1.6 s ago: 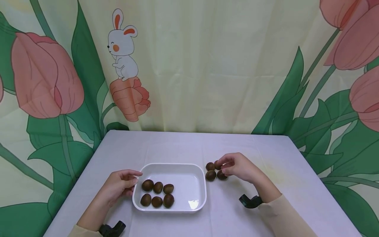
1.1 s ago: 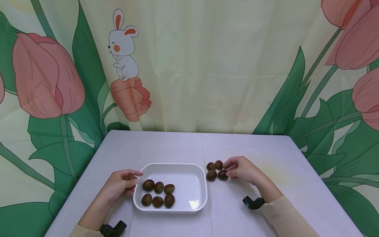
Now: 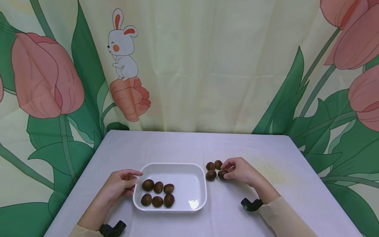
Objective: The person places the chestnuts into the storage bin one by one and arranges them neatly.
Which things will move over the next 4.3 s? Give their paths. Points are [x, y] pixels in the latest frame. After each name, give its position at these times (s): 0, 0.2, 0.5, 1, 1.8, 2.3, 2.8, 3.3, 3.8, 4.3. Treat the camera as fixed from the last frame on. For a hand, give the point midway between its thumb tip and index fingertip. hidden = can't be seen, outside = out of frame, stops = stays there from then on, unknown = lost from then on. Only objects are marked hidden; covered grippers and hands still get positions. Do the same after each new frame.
brown chestnut: [223, 174] [222, 174] [219, 174] [209, 176] [187, 188] [180, 196] [179, 198] stops
right hand: [225, 175] [224, 175] [220, 175] [212, 176] [189, 188] [183, 196] [181, 199] [180, 198] [183, 195] [184, 189]

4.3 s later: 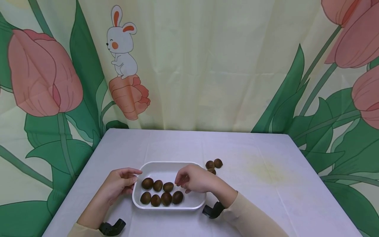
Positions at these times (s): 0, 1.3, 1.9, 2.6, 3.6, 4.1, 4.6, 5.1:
brown chestnut: [218, 163] [218, 163] [218, 163] [218, 163] [219, 165] [221, 164] [217, 163] [209, 164]
right hand: [183, 188] [202, 167] [217, 161] [220, 162] [220, 165] [222, 166] [219, 164] [211, 165]

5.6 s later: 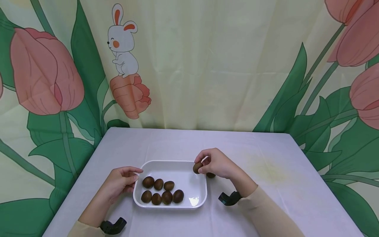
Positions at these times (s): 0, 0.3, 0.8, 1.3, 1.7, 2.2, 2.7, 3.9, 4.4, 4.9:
brown chestnut: [198, 168] [190, 172] [182, 180] [180, 183] [180, 185] stops
right hand: [199, 169] [192, 173] [184, 182] [182, 185] [181, 186] [180, 185] [180, 181] [194, 168] [207, 163] [214, 164]

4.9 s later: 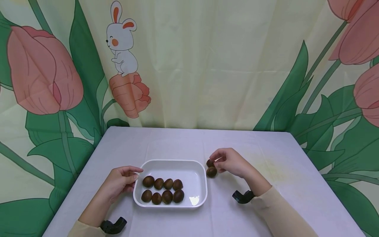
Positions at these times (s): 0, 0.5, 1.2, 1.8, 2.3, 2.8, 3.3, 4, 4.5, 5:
brown chestnut: [211, 172] [211, 172] [211, 174] [213, 171] [210, 169] [205, 170] [194, 183] [189, 193] stops
right hand: [215, 164] [216, 169] [214, 174] [217, 172] [213, 169] [207, 170] [197, 183] [191, 193] stops

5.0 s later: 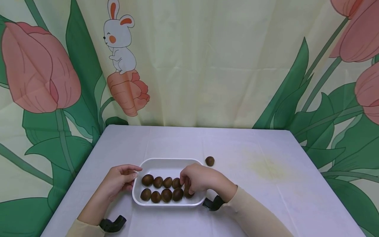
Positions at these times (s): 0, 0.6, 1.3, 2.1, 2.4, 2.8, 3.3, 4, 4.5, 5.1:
right hand: [190, 190] [190, 187] [190, 178] [204, 156] [210, 154] [213, 154] [211, 158] stops

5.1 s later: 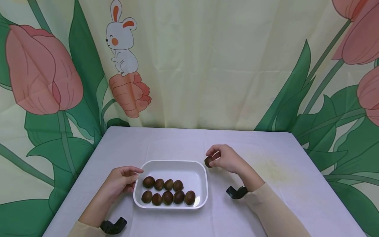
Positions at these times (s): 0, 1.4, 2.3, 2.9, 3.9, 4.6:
brown chestnut: [209, 162] [192, 176] [189, 183] stops
right hand: [210, 161] [193, 176] [189, 181] [188, 182] [186, 173] [192, 166]

